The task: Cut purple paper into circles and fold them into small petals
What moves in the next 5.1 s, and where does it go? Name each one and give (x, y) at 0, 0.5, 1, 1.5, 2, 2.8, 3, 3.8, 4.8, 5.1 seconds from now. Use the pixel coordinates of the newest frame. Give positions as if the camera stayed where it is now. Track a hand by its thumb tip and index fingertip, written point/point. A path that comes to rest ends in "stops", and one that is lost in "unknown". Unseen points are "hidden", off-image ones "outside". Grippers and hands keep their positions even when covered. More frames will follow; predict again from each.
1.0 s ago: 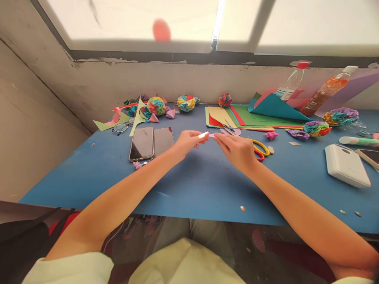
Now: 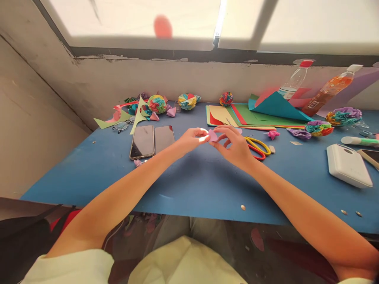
right hand: (211, 143)/(213, 134) (217, 138)/(211, 138) (217, 145)/(212, 136) (217, 140)/(215, 141) (216, 135)/(219, 136) (213, 137)/(216, 145) (214, 137)/(215, 145) (214, 136)/(216, 144) (215, 136)/(217, 143) (218, 135)/(216, 141)

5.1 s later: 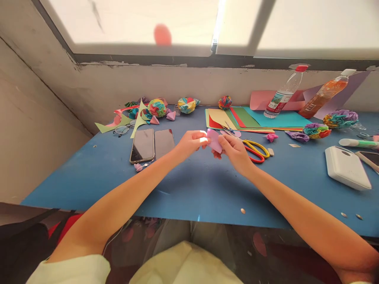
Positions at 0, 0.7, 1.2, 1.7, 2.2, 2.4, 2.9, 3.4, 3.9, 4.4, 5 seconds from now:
left hand: (210, 141)/(205, 146) (211, 141)/(205, 144) (215, 139)/(207, 145) (211, 142)/(206, 150) (215, 140)/(207, 152) (214, 143)/(208, 152) (214, 144)/(209, 152) (213, 147)/(211, 151) (212, 146)/(211, 147) (211, 146)/(210, 148) (209, 145)/(207, 148)
right hand: (218, 139)/(215, 145) (216, 147)/(208, 148) (219, 144)/(213, 145) (214, 144)/(213, 145) (214, 141)/(217, 143) (214, 140)/(216, 140) (214, 139)/(219, 152) (212, 145)/(214, 150) (213, 146)/(219, 152) (211, 146)/(213, 147) (211, 147)/(211, 149)

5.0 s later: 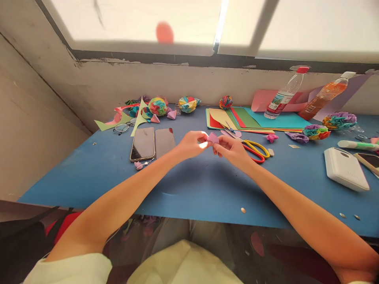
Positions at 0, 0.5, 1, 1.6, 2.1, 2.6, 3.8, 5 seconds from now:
right hand: (213, 146)/(212, 147) (211, 151)/(211, 155) (215, 148)/(216, 154) (215, 148)/(215, 151) (213, 147)/(216, 150) (214, 146)/(214, 147) (214, 145)/(215, 147) (210, 148)/(213, 151)

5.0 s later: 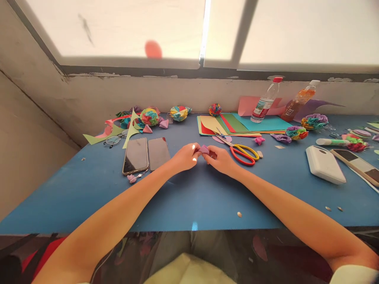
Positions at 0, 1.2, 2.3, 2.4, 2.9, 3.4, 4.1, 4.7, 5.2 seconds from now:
small purple paper piece: (204, 150) (202, 149) (203, 148) (203, 148) (198, 148) (192, 138) (187, 128) (192, 132) (193, 131)
scissors with red and yellow handles: (234, 148) (234, 148) (234, 148) (234, 148) (234, 149) (226, 143) (211, 149) (213, 152) (213, 153)
left hand: (200, 153)/(200, 156) (203, 153)/(201, 157) (201, 147)/(204, 153) (202, 148)/(204, 151) (197, 146)/(197, 149) (197, 142)/(192, 142) (194, 133)/(191, 135) (201, 136)/(198, 142) (201, 138)/(198, 142)
right hand: (204, 156)/(206, 158) (203, 148)/(207, 159) (204, 149)/(208, 158) (206, 149)/(209, 156) (237, 155)/(236, 152) (232, 149)/(231, 145) (207, 151)/(201, 156) (208, 148)/(207, 162) (218, 149)/(205, 164)

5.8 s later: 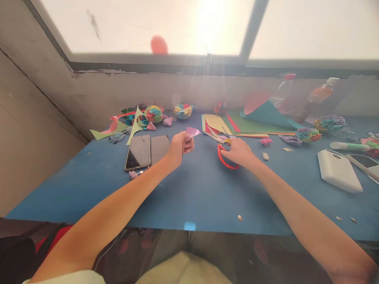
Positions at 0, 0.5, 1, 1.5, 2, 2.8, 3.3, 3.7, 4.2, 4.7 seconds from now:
small purple paper piece: (192, 133) (201, 143) (205, 148) (208, 146) (207, 146) (207, 147) (209, 149) (211, 149) (214, 154) (209, 149)
left hand: (191, 136)/(184, 141) (201, 145)/(189, 147) (205, 150)/(197, 155) (208, 148)/(204, 157) (210, 148)/(206, 156) (212, 149)/(206, 155) (215, 146)/(206, 154) (213, 145)/(207, 155) (214, 149)/(204, 159) (209, 139)/(198, 156)
right hand: (220, 149)/(227, 148) (208, 154)/(206, 149) (211, 152)/(207, 157) (211, 150)/(211, 154) (209, 148)/(211, 153) (212, 152)/(211, 157) (212, 149)/(214, 154) (214, 149)/(216, 153) (216, 151)/(222, 157) (213, 151)/(218, 157)

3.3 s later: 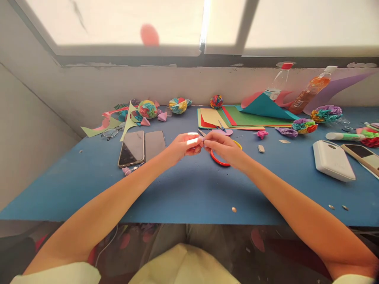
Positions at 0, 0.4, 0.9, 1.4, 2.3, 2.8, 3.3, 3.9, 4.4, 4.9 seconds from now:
small purple paper piece: (202, 142) (204, 142) (207, 147) (202, 142) (194, 134) (189, 126) (179, 117) (188, 122) (190, 123) (172, 109)
scissors with red and yellow handles: (216, 145) (216, 145) (216, 145) (216, 145) (216, 145) (212, 146) (213, 140) (204, 143) (205, 146) (201, 147)
left hand: (207, 138)/(198, 148) (206, 138)/(200, 148) (207, 142)/(196, 152) (201, 132)/(190, 150) (193, 140)/(192, 140) (188, 131)/(190, 132) (180, 122)/(181, 130) (189, 126)/(188, 135) (193, 127)/(191, 136) (172, 115)/(170, 125)
right hand: (205, 142)/(207, 147) (207, 142)/(209, 146) (209, 144)/(215, 149) (206, 144)/(211, 150) (222, 147)/(227, 147) (213, 153)/(219, 149) (203, 139)/(212, 141) (205, 143)/(196, 151) (211, 140)/(201, 157) (205, 147)/(190, 155)

